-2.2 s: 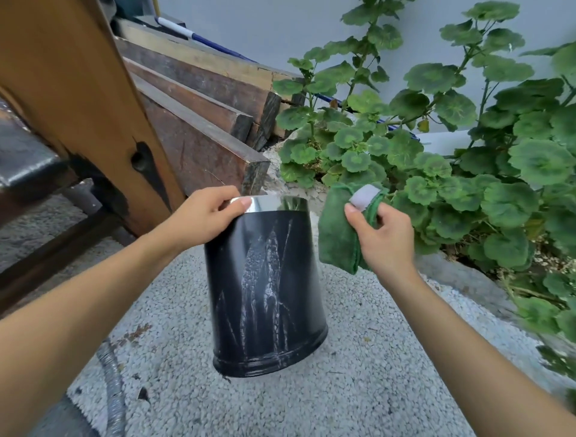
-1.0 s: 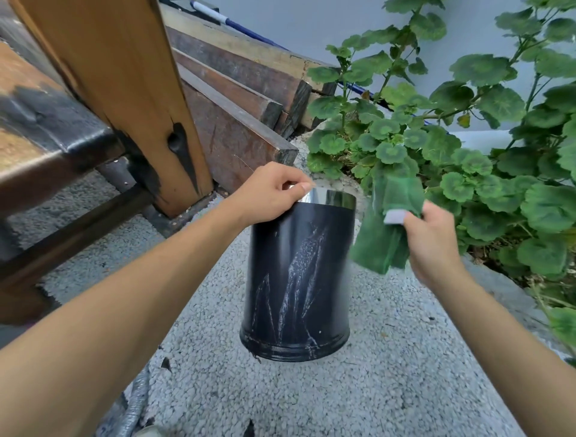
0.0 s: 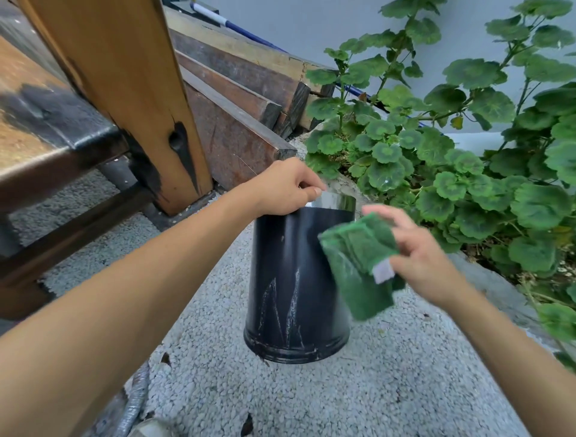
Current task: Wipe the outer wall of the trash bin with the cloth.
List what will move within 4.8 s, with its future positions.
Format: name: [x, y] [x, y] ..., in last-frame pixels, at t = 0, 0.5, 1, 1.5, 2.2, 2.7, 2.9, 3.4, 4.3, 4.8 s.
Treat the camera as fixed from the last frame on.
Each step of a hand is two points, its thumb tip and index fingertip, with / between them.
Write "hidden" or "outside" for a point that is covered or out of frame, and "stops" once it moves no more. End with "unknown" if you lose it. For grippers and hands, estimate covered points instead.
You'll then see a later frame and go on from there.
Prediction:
black trash bin with silver rim: [299, 278] [298, 313] [282, 301] [299, 267] [296, 265] [293, 258] [293, 257] [292, 254] [305, 252] [313, 264]
green cloth: [362, 264] [347, 303] [375, 250] [355, 242] [377, 230] [315, 288] [318, 335] [376, 255] [370, 298] [360, 313]
left hand: [315, 188]/[322, 190] [304, 272]/[268, 278] [331, 215]/[281, 224] [330, 173]/[286, 186] [315, 167]/[274, 181] [312, 161]/[274, 177] [314, 160]/[275, 175] [304, 158]/[271, 175] [321, 161]/[292, 180] [321, 173]/[278, 192]
right hand: [366, 255]/[356, 252] [356, 296]/[355, 299] [387, 243]/[373, 248] [355, 248]/[347, 245] [381, 236]/[375, 222] [331, 294]/[317, 297] [343, 340]/[319, 344] [387, 274]/[371, 267] [367, 297]/[361, 282] [362, 290]/[355, 295]

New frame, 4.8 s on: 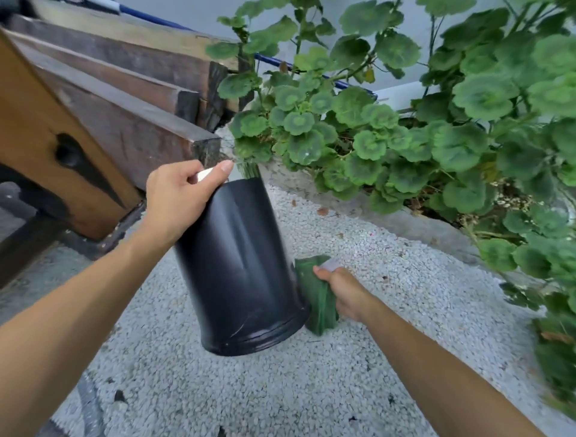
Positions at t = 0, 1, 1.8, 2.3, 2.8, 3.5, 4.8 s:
black trash bin with silver rim: [241, 261] [242, 255] [245, 260] [169, 287] [166, 293] [225, 280] [148, 312]
green cloth: [316, 294] [269, 345] [362, 303] [383, 269] [338, 291] [338, 291] [279, 288]
left hand: [225, 161]/[184, 192] [224, 157]/[175, 189] [225, 159]/[176, 185] [170, 378]/[122, 375] [234, 231]/[221, 232] [223, 223]/[200, 218] [43, 249]/[23, 273]
right hand: [313, 271]/[308, 277] [265, 329]/[262, 347] [368, 260]/[354, 256] [379, 234]/[366, 237] [326, 261]/[327, 266] [333, 259]/[325, 261] [268, 269]/[267, 275]

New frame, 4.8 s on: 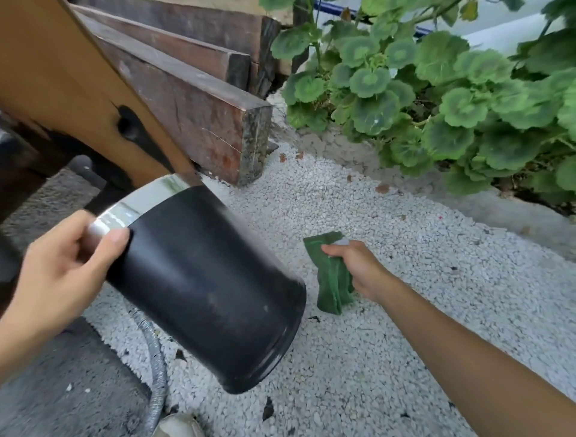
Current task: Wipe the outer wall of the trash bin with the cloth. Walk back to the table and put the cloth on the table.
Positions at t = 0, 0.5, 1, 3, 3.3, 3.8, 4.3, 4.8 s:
black trash bin with silver rim: [203, 281] [201, 288] [234, 287] [258, 301] stops
green cloth: [330, 272] [303, 278] [326, 318] outside hidden hidden hidden hidden
left hand: [107, 223]/[94, 245] [121, 249]/[90, 260] [192, 221]/[144, 239] [451, 263]/[374, 170] unknown
right hand: [320, 251]/[318, 256] [289, 260]/[294, 263] [319, 291]/[312, 303] outside/[557, 72] unknown

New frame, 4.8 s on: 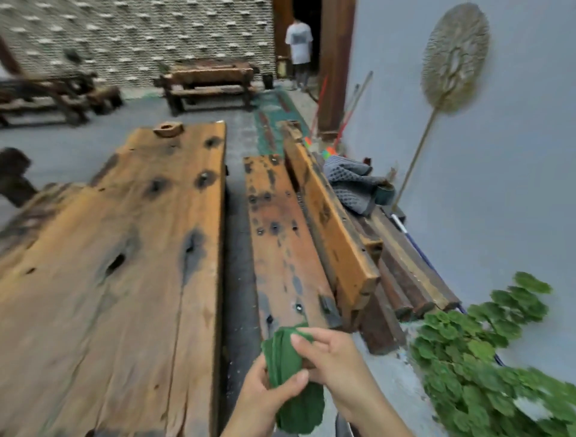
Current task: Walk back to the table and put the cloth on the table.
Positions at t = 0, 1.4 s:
green cloth: [292, 378] [147, 371]
left hand: [311, 392]/[298, 351] [111, 403]/[117, 395]
right hand: [294, 341]/[285, 340] [176, 383]/[177, 381]

